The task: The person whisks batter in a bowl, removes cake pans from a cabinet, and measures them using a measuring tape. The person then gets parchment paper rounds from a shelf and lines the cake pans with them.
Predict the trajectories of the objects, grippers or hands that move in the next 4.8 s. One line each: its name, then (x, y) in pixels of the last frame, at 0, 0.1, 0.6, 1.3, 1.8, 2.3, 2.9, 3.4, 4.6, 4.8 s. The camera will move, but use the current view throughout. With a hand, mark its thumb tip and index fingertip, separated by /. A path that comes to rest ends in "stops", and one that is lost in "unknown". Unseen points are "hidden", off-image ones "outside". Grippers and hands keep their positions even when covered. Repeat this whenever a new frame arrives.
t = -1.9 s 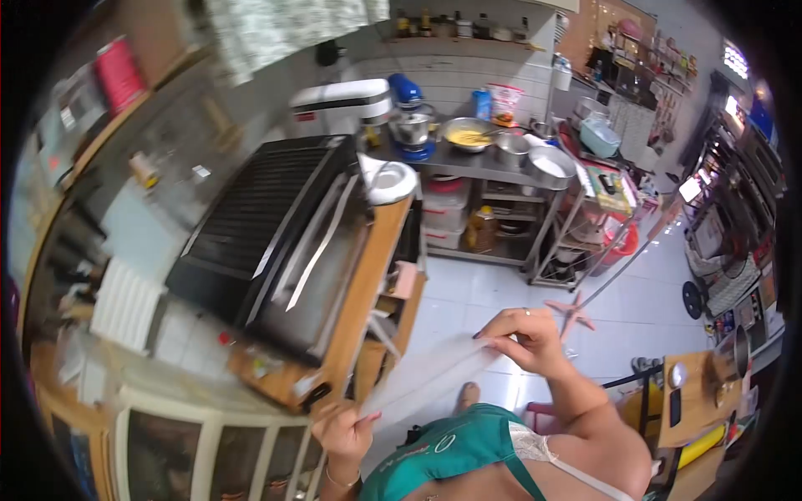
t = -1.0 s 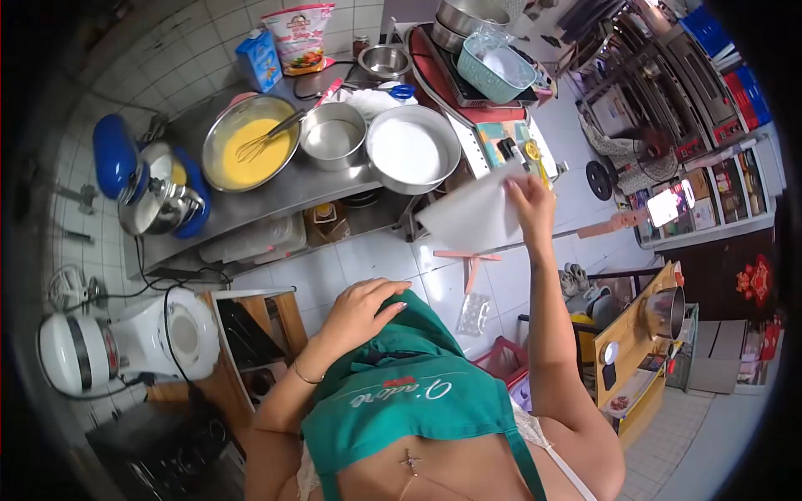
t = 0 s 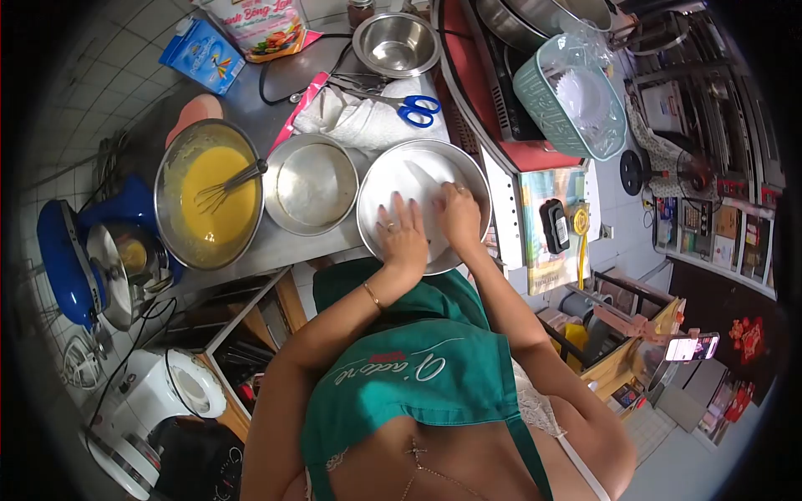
left hand: (424, 244)/(410, 205) (423, 243)/(408, 201) (426, 248)/(403, 199) (420, 242)/(396, 196) (409, 236)/(395, 194) (412, 236)/(387, 198) unknown
right hand: (439, 202)/(445, 189) (436, 206)/(444, 182) (432, 208)/(463, 167) (422, 210)/(451, 171) (420, 214)/(446, 173) (423, 207)/(446, 168) (338, 229)/(327, 218) (335, 226)/(332, 224) unknown

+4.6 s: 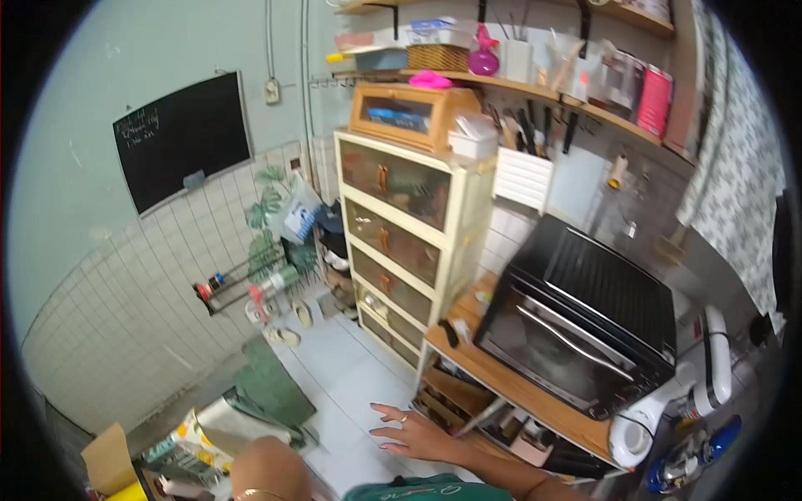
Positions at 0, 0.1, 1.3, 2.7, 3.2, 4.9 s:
small parchment paper round: hidden hidden hidden (502, 385) outside hidden

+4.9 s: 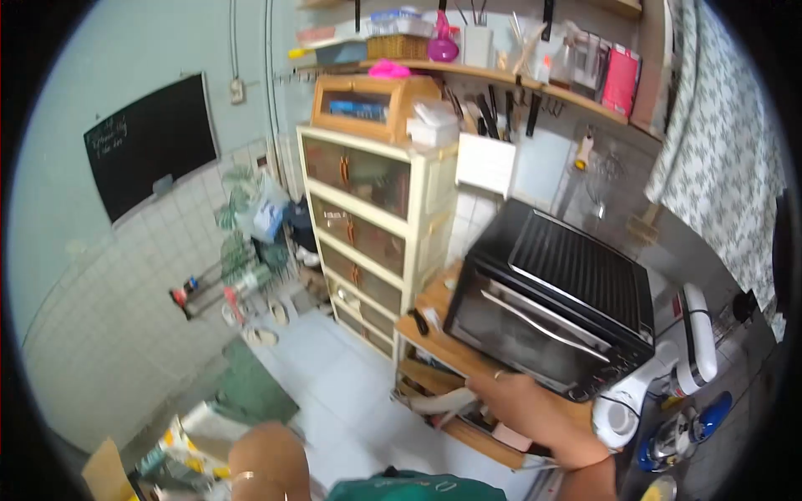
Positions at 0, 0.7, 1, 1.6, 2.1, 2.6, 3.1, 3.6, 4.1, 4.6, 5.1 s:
small parchment paper round: hidden hidden hidden (373, 6) (334, 19) (291, 37) hidden hidden hidden hidden hidden
medium parchment paper round: hidden hidden hidden (314, 35) (313, 27) (297, 54) (361, 183) (463, 457) outside outside outside

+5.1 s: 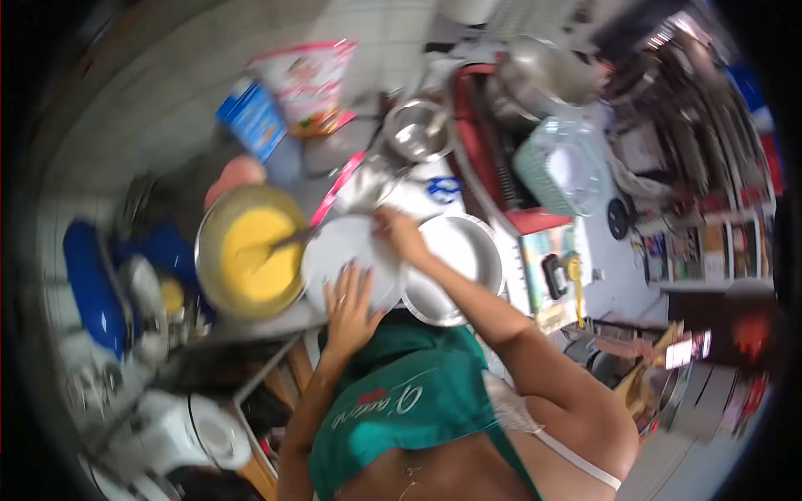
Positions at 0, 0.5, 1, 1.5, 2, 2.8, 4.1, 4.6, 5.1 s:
medium parchment paper round: (352, 263) (357, 267) (352, 274) (349, 276) (348, 269) (354, 268) (342, 269) (341, 270) (341, 308)
small round metal cake pan: (353, 269) (353, 269) (353, 269) (353, 269) (353, 269) (353, 269) (353, 269) (353, 269) (396, 218)
left hand: (380, 310)/(367, 277) (285, 301)/(296, 298) (246, 315)/(248, 301) (317, 309)/(321, 308) (315, 296)/(319, 299) (313, 301)/(314, 308) (318, 300)/(314, 309) (322, 309)/(321, 318) (318, 334)/(323, 340)
right hand: (378, 233)/(377, 220) (381, 235)/(386, 224) (376, 237)/(377, 230) (372, 235)/(374, 228) (370, 222)/(373, 220) (383, 248)/(382, 225) (375, 240)/(376, 222) (377, 232)/(370, 223) (446, 201)/(444, 179)

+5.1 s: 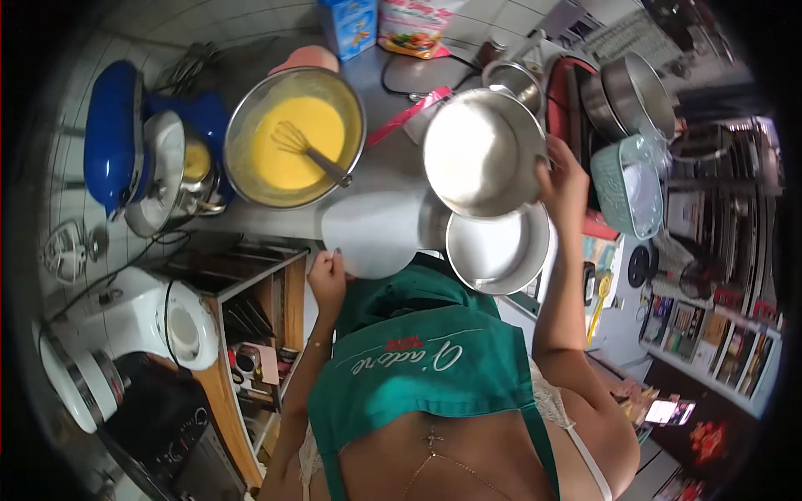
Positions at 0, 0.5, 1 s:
medium parchment paper round: (372, 233) (385, 205) (397, 272)
small round metal cake pan: (485, 153) (387, 215) (391, 202)
left hand: (339, 253)/(340, 261) (354, 246)/(351, 244) (366, 260)/(365, 254)
right hand: (535, 161)/(539, 139) (425, 188)/(418, 172) (423, 173)/(416, 154)

